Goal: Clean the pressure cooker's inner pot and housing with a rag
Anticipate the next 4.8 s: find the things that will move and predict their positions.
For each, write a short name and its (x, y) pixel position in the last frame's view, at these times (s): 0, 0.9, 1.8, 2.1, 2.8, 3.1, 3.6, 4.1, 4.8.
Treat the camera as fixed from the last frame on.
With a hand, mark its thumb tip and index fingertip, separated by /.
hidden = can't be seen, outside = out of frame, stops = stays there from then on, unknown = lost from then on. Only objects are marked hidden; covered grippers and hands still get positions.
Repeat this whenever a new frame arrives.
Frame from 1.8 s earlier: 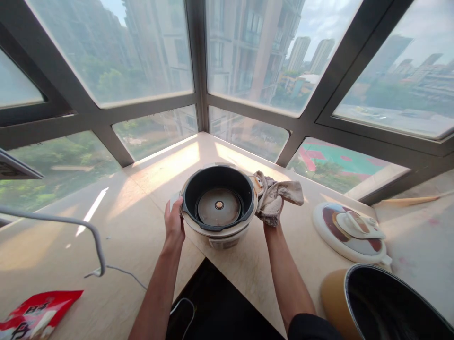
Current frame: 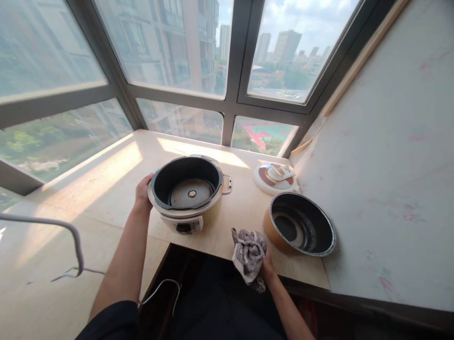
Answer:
gold and white pressure cooker housing: (188, 194) (186, 215) stops
gray patterned rag: (251, 252) (299, 283) (300, 244) (300, 231) stops
dark metal inner pot: (299, 225) (299, 225) (294, 208) (298, 215) (253, 169) (183, 157) (186, 168) (190, 176) (192, 183)
left hand: (154, 172)/(156, 177) (286, 225)/(265, 209) (274, 224)/(271, 214) (267, 228)/(265, 212) (197, 183)/(203, 170) (136, 166)/(139, 150) (144, 172)/(150, 160) (155, 182)/(151, 168) (161, 191)/(150, 179)

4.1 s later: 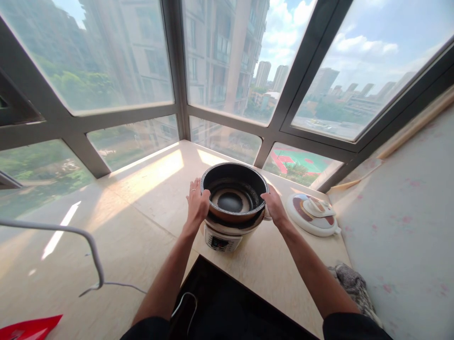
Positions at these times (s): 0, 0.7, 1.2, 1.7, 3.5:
gold and white pressure cooker housing: (228, 230) (228, 230) (228, 230) (228, 225) (250, 233)
dark metal inner pot: (234, 192) (232, 198) (231, 199) (239, 204) (239, 204)
left hand: (207, 191)/(205, 178) (208, 201)/(199, 186) (208, 200)/(200, 188) unknown
right hand: (262, 195)/(256, 184) (257, 203)/(256, 195) (257, 204)/(253, 191) (264, 200)/(265, 195) unknown

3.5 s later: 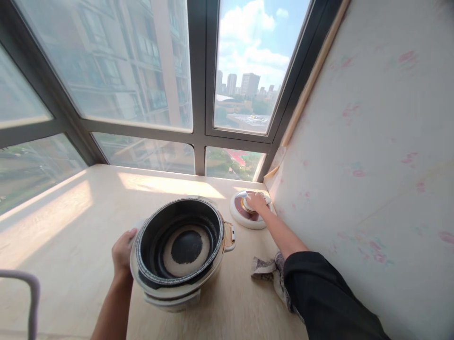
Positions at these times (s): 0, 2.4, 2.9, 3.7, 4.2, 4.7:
gold and white pressure cooker housing: (182, 274) (177, 290) (180, 291) stops
left hand: (141, 237)/(136, 237) (138, 231)/(136, 245) (136, 231)/(134, 245) (134, 231)/(133, 246) stops

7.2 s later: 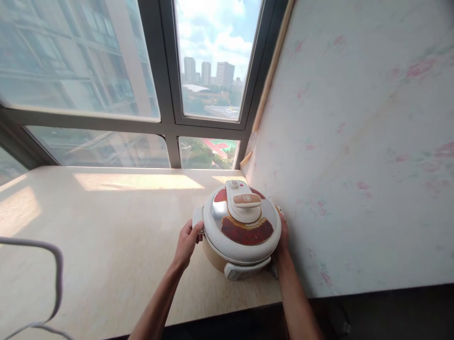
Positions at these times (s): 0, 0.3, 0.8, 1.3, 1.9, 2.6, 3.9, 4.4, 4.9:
gold and white pressure cooker housing: (236, 262) (241, 257) (242, 254) stops
left hand: (202, 221)/(200, 231) (208, 216)/(206, 225) (197, 222)/(206, 233) (179, 254)/(182, 260) (181, 257)/(179, 268) (182, 253)/(181, 261) stops

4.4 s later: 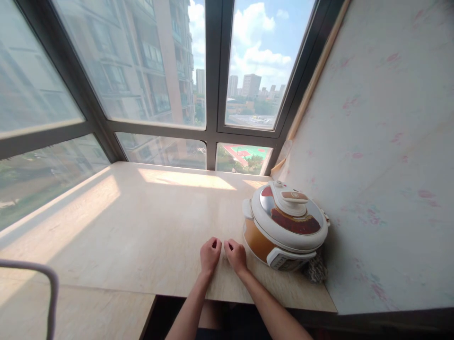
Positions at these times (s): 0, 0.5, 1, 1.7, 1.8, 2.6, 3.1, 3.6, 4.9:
gold and white pressure cooker housing: (278, 248) (278, 248) (278, 248) (278, 248) (278, 248) (278, 248) (284, 250) (274, 251) (120, 249)
white and maroon cooker lid: (289, 213) (289, 213) (289, 213) (289, 213) (289, 213) (289, 213) (290, 213) (277, 216) (106, 213)
left hand: (217, 241)/(218, 248) (218, 240)/(219, 247) (218, 240)/(219, 246) (217, 240)/(217, 247) (218, 240)/(218, 247) (221, 247)/(219, 249) (251, 210)/(248, 218) (234, 210)/(233, 218) unknown
right hand: (226, 241)/(226, 251) (227, 241)/(226, 250) (226, 241)/(226, 251) (225, 246)/(227, 256) (226, 248)/(228, 258) (325, 257)/(316, 250) (323, 215)/(314, 210) (308, 220)/(303, 220) (148, 228)/(159, 212)

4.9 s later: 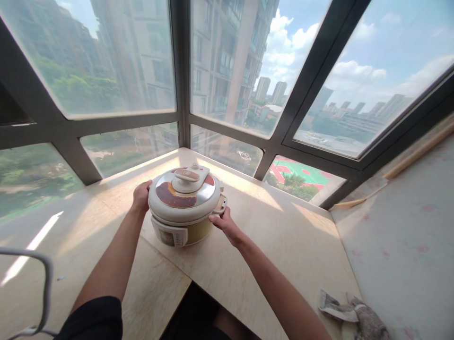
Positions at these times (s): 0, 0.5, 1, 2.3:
gold and white pressure cooker housing: (184, 225) (173, 216) (175, 213) (175, 213)
white and maroon cooker lid: (184, 191) (174, 183) stops
right hand: (209, 217)/(215, 205) (192, 218)/(204, 198) (221, 248)/(222, 245) (303, 303)/(296, 298)

